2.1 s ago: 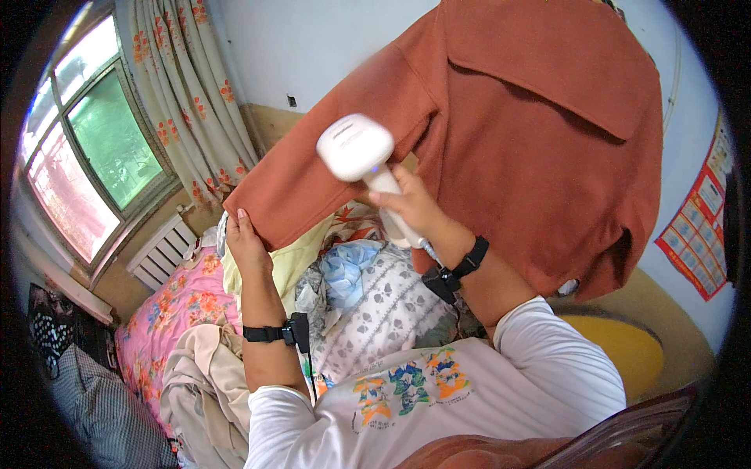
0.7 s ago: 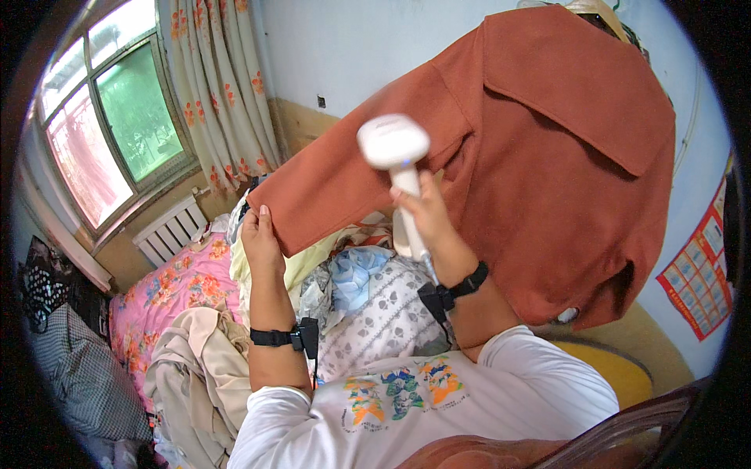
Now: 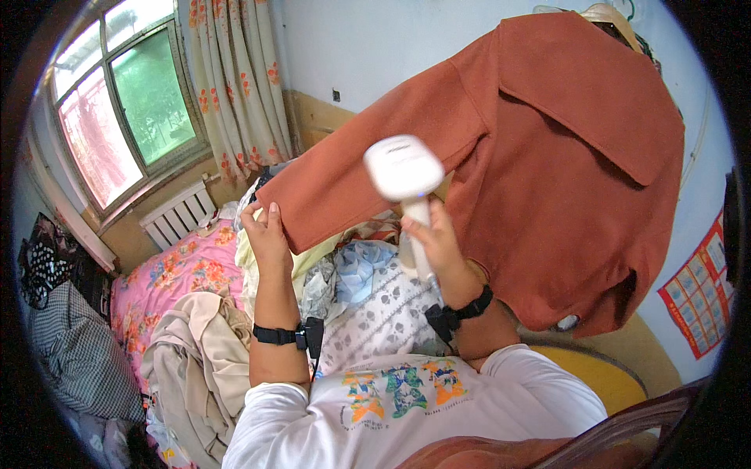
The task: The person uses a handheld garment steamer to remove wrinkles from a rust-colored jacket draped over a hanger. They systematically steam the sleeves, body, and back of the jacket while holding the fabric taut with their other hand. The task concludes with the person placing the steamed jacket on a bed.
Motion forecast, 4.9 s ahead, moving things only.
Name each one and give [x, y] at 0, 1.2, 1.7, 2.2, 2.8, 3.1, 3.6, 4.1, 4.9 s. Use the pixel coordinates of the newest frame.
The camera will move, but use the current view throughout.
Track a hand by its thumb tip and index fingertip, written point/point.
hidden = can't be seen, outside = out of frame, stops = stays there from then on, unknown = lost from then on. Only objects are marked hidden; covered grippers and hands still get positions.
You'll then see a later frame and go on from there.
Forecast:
white handheld garment steamer: [411, 192] [446, 168] [439, 163] [393, 192] [378, 198] [440, 148] [388, 194] [385, 197] [393, 197]
rust-colored jacket: [552, 170] [545, 178] [541, 177] [535, 176] [537, 176] [540, 181] [542, 175] [549, 173] [553, 176]
left hand: [271, 204]/[264, 201] [260, 214]/[262, 209] [260, 219]/[261, 214] [268, 222]/[272, 215] [278, 224]/[282, 221] [282, 229]/[286, 227] stops
right hand: [404, 220]/[411, 206] [431, 194]/[435, 184] [425, 190]/[428, 184] [387, 216]/[394, 208] [377, 221]/[383, 207] [426, 172]/[431, 169] [384, 217]/[393, 199] [381, 222]/[390, 208] [389, 224]/[393, 210]

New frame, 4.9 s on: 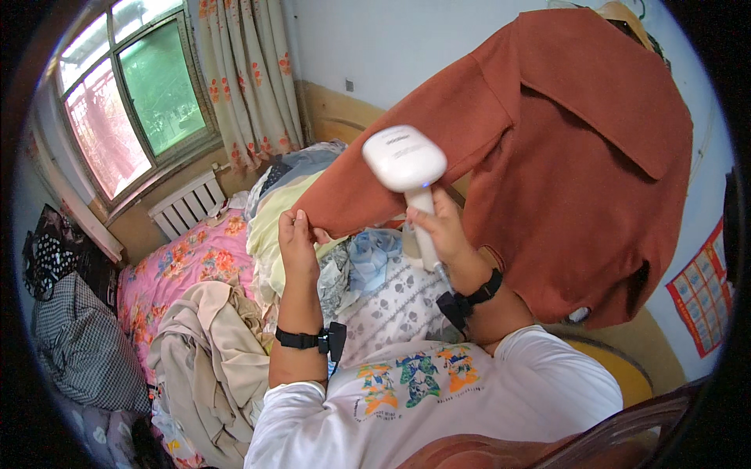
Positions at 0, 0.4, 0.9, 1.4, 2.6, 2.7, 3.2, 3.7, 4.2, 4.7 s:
white handheld garment steamer: [414, 183] [446, 167] [433, 182] [438, 158] [455, 163] [473, 143] [465, 114] [450, 125] [406, 170] [447, 166]
rust-colored jacket: [569, 166] [566, 165] [566, 164] [566, 167] [559, 175] [561, 177] [556, 176] stops
left hand: [300, 211]/[308, 212] [296, 211]/[302, 211] [288, 209]/[294, 207] [285, 211]/[291, 211] [285, 216]/[293, 217] [285, 215]/[292, 216] [282, 211]/[288, 212] [282, 216]/[289, 213] [289, 213]/[294, 215] [285, 212]/[288, 210]
right hand: [410, 210]/[413, 196] [435, 194]/[440, 185] [425, 206]/[432, 193] [430, 183]/[435, 171] [444, 183]/[453, 175] [461, 164]/[469, 163] [454, 133]/[458, 130] [438, 145]/[446, 145] [398, 194]/[407, 186] [433, 188]/[440, 178]

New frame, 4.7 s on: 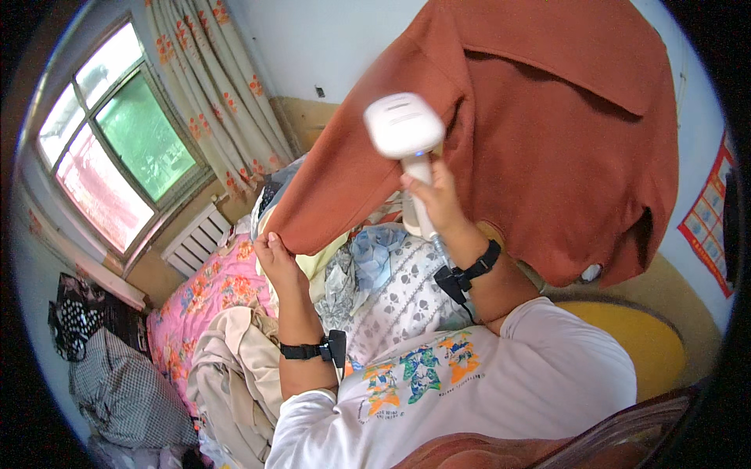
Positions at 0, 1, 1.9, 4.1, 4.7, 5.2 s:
white handheld garment steamer: [412, 152] [445, 151] [401, 200] [382, 132] [350, 194] [363, 219]
left hand: [270, 233]/[274, 230] [279, 227]/[277, 224] [313, 232]/[288, 204] [300, 246]/[277, 216] [305, 244]/[281, 213] [299, 237]/[277, 208]
right hand: [402, 178]/[409, 167] [434, 173]/[441, 164] [402, 221]/[405, 205] [380, 156]/[388, 153] [354, 221]/[369, 209] [373, 246]/[378, 225]

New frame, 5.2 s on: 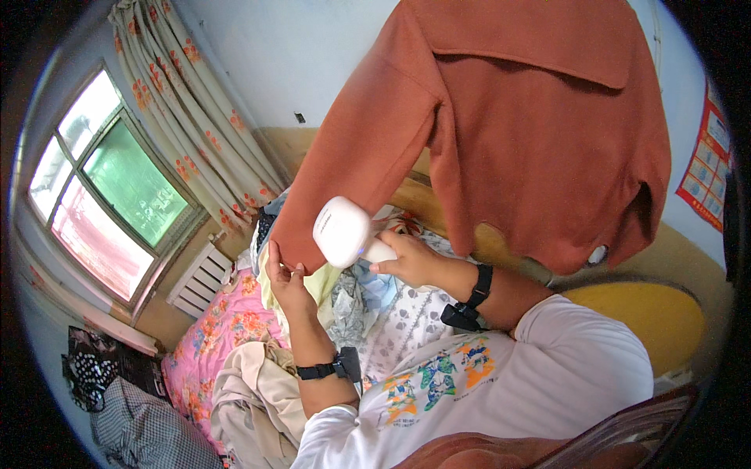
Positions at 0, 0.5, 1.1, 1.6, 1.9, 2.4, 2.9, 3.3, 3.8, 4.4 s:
white handheld garment steamer: [361, 243] [419, 186] [453, 182] [464, 184] [455, 194] [476, 184] [498, 188] [498, 185] [460, 189] [429, 197]
rust-colored jacket: [516, 123] [515, 125] [531, 126] [534, 126] [525, 124] [522, 124] [539, 121] [551, 117] stops
left hand: [301, 268]/[274, 243] [307, 265]/[276, 243] [296, 252]/[283, 235] [290, 248]/[263, 232] [243, 235]/[214, 221] [234, 235]/[210, 220] [311, 246]/[294, 228] [396, 235]/[398, 224] [483, 220]/[476, 206] [453, 215]/[445, 210]
right hand: [375, 268]/[377, 247] [417, 210]/[422, 200] [447, 203]/[454, 194] [461, 202]/[461, 194] [454, 213]/[456, 206] [471, 204]/[475, 197] [492, 207]/[498, 198] [492, 211]/[505, 189] [474, 233]/[485, 187] [494, 185]/[496, 129]

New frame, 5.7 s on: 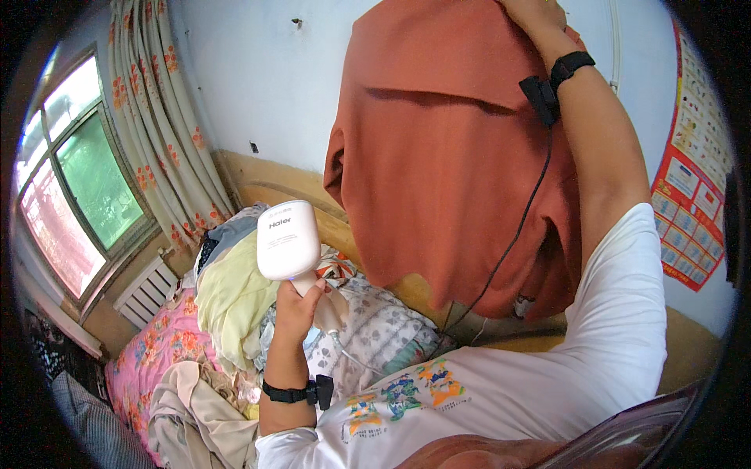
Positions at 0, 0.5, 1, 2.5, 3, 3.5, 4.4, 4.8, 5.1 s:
white handheld garment steamer: [297, 265] [244, 282] [153, 336] [263, 312] [336, 305] [367, 320] [379, 296] [431, 275] [439, 271]
rust-colored jacket: [452, 152] [402, 169] [281, 223] [236, 315] [277, 314] [298, 310] [278, 305] [277, 303] [289, 310]
left hand: [320, 284]/[318, 275] [269, 298]/[266, 292] [177, 344]/[171, 337] [275, 325]/[275, 316] [249, 345]/[238, 340] [236, 345]/[234, 342] [330, 359]/[329, 349] [351, 342]/[351, 336] [389, 344]/[386, 338]
right hand: outside outside outside [267, 342]/[262, 328] [334, 332]/[333, 315] [360, 342]/[359, 320] [377, 319]/[375, 301] [429, 298]/[425, 280] [438, 293]/[434, 276]

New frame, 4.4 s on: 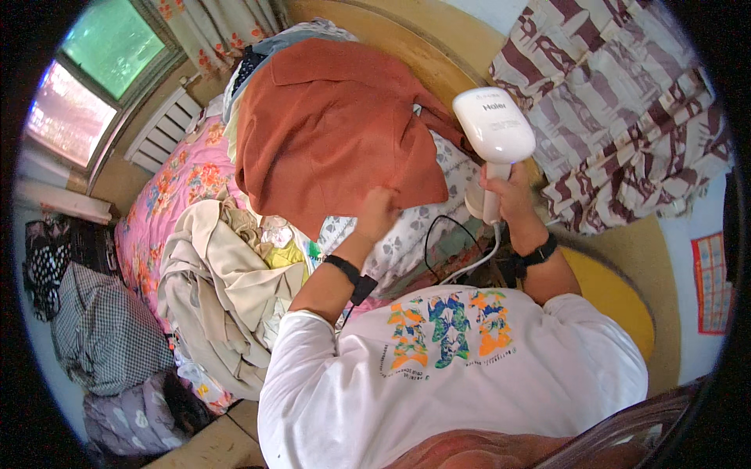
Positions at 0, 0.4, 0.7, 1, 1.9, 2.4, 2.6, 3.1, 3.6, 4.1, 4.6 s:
white handheld garment steamer: [496, 152] [551, 152] [557, 152] [531, 153] [433, 204] [401, 211] [380, 212] [367, 204] [381, 212] [379, 234] [387, 221]
rust-colored jacket: [340, 131] [337, 129] [351, 139] [351, 142] stops
left hand: [392, 208]/[395, 195] [419, 191]/[419, 184] [460, 205]/[459, 198] [413, 220]/[413, 219] [317, 236]/[318, 233] [303, 244]/[305, 242] [299, 250]/[301, 251] [296, 248]/[297, 251] [300, 248]/[300, 246] [265, 259]/[265, 255] [221, 352]/[212, 349]
right hand: [487, 179]/[487, 156] [541, 177]/[541, 154] [548, 174]/[549, 155] [527, 178]/[525, 163] [437, 221]/[435, 208] [408, 226]/[406, 214] [387, 229]/[390, 218] [362, 219]/[368, 213] [370, 226]/[374, 220] [371, 246]/[376, 234] [374, 225]/[380, 221]

